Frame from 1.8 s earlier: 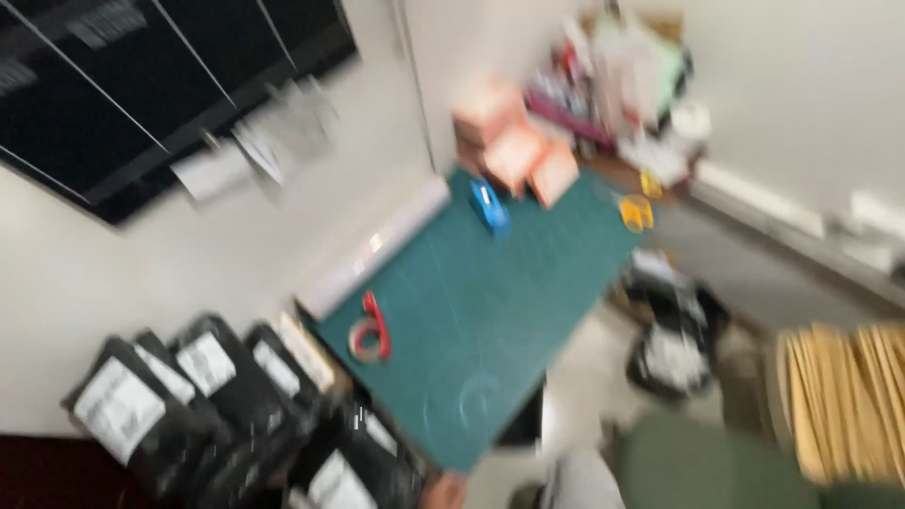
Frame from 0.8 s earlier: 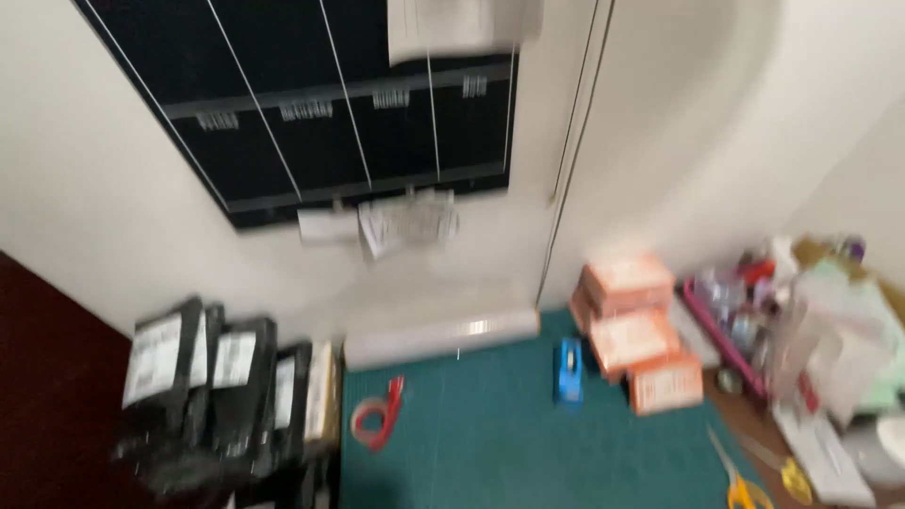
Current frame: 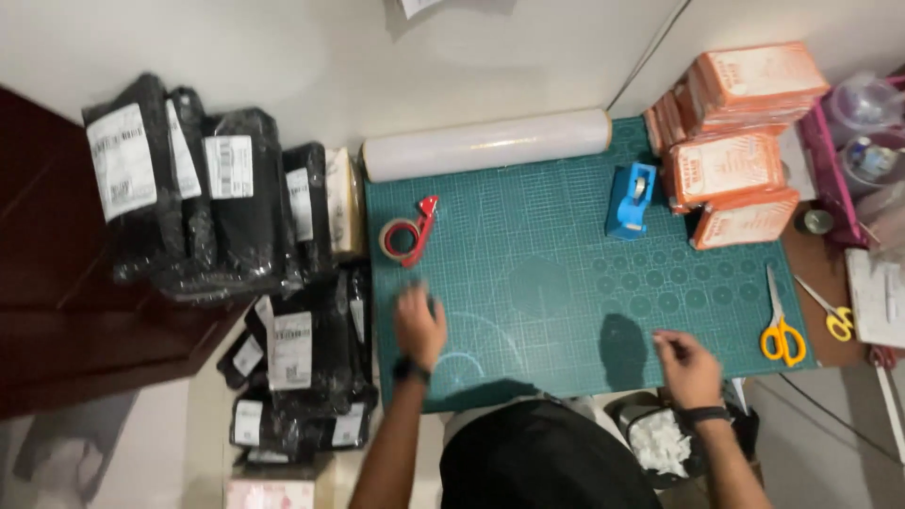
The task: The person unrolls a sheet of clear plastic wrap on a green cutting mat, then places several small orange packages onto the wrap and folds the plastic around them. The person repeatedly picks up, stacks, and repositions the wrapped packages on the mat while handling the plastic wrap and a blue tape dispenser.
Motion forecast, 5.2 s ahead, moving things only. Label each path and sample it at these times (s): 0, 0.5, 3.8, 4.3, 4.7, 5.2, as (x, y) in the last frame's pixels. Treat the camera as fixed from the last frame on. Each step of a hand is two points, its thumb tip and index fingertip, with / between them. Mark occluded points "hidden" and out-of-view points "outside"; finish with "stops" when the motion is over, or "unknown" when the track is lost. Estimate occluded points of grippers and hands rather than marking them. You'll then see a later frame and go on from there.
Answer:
red packing tape dispenser: (407, 236) (446, 232) hidden hidden (862, 295) (862, 295)
left hand: (440, 303)/(428, 285) (452, 264)/(443, 260) unknown
right hand: (659, 340)/(659, 338) (691, 344)/(684, 343) unknown

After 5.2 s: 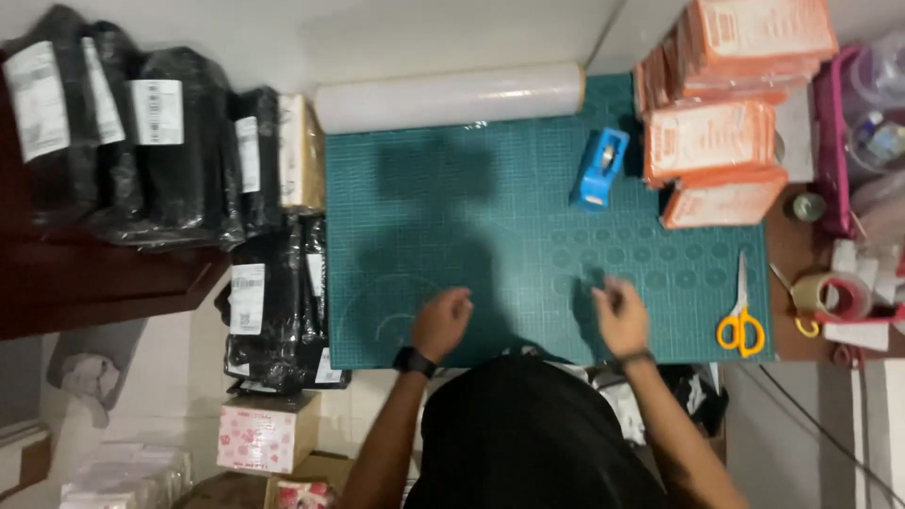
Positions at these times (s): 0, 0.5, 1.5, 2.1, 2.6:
blue tape dispenser: (601, 168) (614, 166) (641, 191) stops
roll of clear plastic wrap: (450, 98) (450, 98) (454, 92) (466, 156) (476, 282)
left hand: (467, 307)/(465, 302) (442, 353)/(438, 342) (405, 120)/(393, 84) (392, 183)/(387, 138) (429, 320)/(430, 256)
right hand: (600, 288)/(609, 283) (576, 199)/(610, 196) (551, 162)/(565, 122) (543, 186)/(538, 128) (562, 308)/(558, 249)

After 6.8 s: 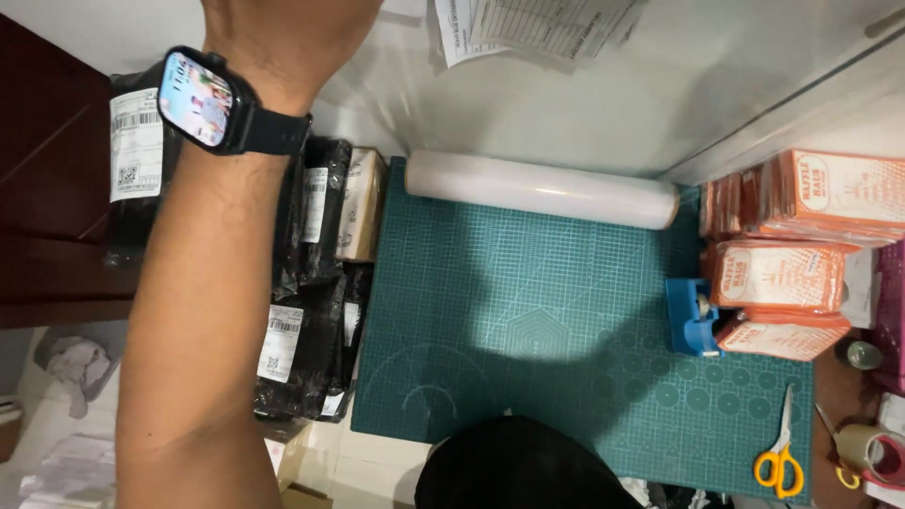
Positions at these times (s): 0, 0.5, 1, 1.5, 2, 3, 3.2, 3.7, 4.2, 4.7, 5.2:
roll of clear plastic wrap: (542, 189) (542, 189) (531, 200) (534, 230) (580, 249) (548, 280) (544, 290) (537, 319) (529, 336) (516, 358) (531, 252)

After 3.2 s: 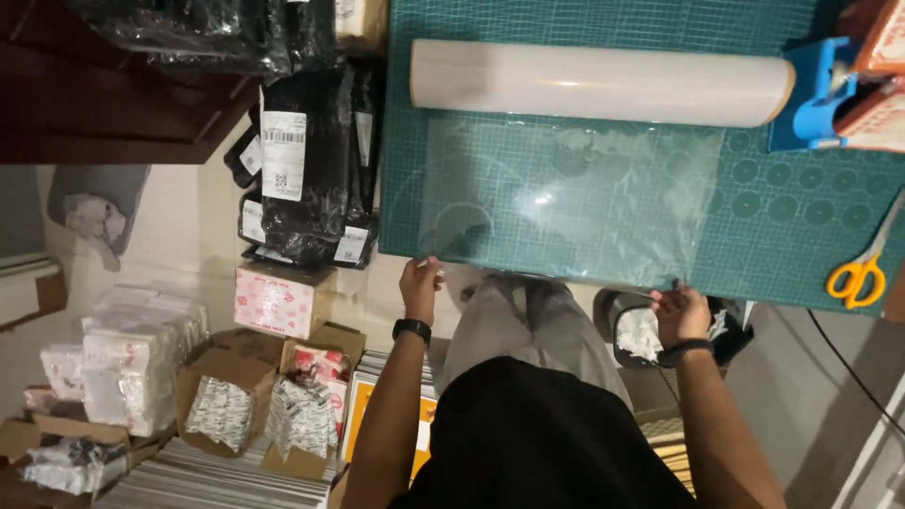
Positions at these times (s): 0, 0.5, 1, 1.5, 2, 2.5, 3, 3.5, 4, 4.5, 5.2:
roll of clear plastic wrap: (601, 83) (590, 120) (578, 143) (572, 149) outside outside outside outside stops
small orange package: outside outside outside outside outside outside outside outside (811, 29) (712, 31) (697, 41)
left hand: (433, 259)/(424, 258) (423, 283)/(423, 288) (433, 254)/(413, 241) (494, 239)/(491, 211) outside (607, 16)/outside outside outside outside outside outside
right hand: (679, 286)/(680, 288) (664, 307)/(665, 306) (645, 281)/(647, 279) (714, 286)/(746, 279) (867, 134)/outside outside outside (859, 52)/outside (777, 104)/(774, 67) (704, 91)/(686, 65) (685, 98)/(669, 74)

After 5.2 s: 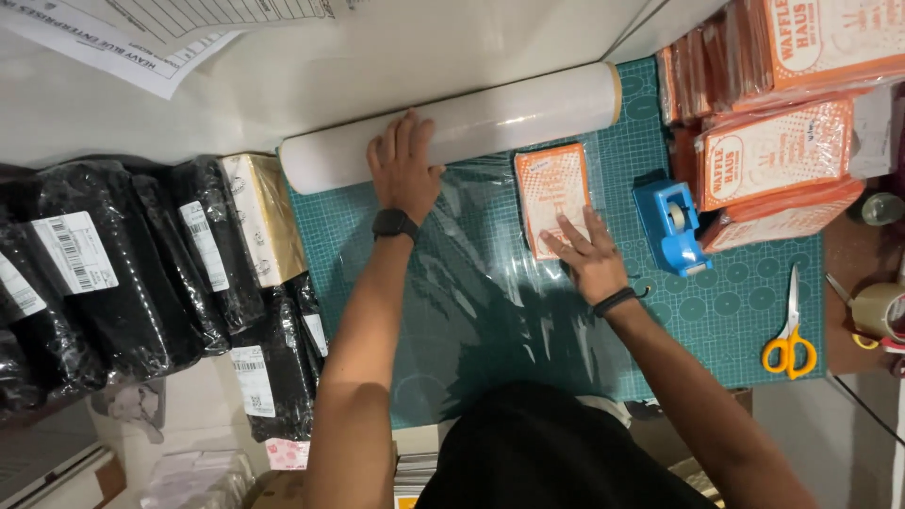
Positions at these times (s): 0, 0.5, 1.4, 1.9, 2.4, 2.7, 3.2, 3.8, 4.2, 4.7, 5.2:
blue tape dispenser: (673, 228) (673, 228) (667, 214) (620, 152) (629, 164) stops
small orange package: (556, 199) (558, 214) (557, 214) (557, 214) (557, 214) (557, 214) (561, 209) (560, 227) (562, 229) (560, 236) (560, 236)
small orange package: (782, 218) (782, 218) (782, 218) (782, 218) (809, 208) (705, 295) (423, 382) (399, 386) (495, 245) (489, 241) (488, 252)
left hand: (440, 163)/(428, 122) (441, 164)/(430, 119) (461, 210)/(451, 174) (480, 291)/(464, 259) (480, 333)/(460, 305) (546, 358)/(537, 323) (415, 393)/(396, 370) (391, 389)/(374, 362) (482, 248)/(466, 233) (478, 246)/(453, 219) (473, 322)/(451, 302)
right hand: (564, 247)/(542, 233) (571, 265)/(546, 249) (658, 236)/(686, 209) (612, 180)/(647, 142) (749, 240)/(790, 211) (694, 358)/(692, 351) (522, 270)/(565, 216) (543, 270)/(573, 226) (570, 268)/(592, 242) (753, 183)/(750, 199) (772, 128)/(737, 145)

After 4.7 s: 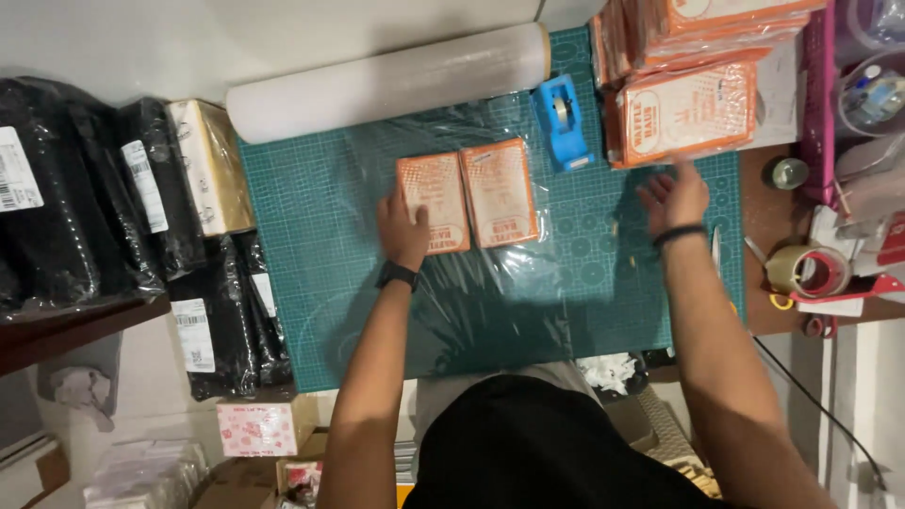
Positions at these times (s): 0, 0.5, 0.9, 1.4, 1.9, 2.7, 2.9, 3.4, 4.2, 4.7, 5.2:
small orange package: hidden hidden hidden hidden hidden (377, 235) (373, 216) (375, 220) (376, 225) (365, 224) (356, 223)
bunch of orange packages: (687, 112) (686, 107) (697, 103) (683, 231) (644, 258) (632, 264) (642, 259) (645, 258) (648, 257) (627, 257) (627, 257)
left hand: (423, 211)/(399, 183) (415, 283)/(393, 261) (431, 295)/(411, 274) (426, 329)/(412, 305) (408, 325)/(402, 302) (362, 237)/(359, 227) (358, 216)/(356, 202) (354, 222)/(351, 219) (352, 231)/(347, 225) (338, 226)/(335, 221) (339, 229)/(329, 222)
right hand: (675, 154)/(675, 172) (683, 96)/(659, 118) (686, 96)/(681, 118) (692, 250)/(694, 220) (652, 265)/(673, 286) (580, 254)/(604, 235) (641, 264)/(697, 263) (642, 265)/(685, 279) (640, 263)/(682, 275) (493, 263)/(501, 250) (404, 224)/(419, 226)

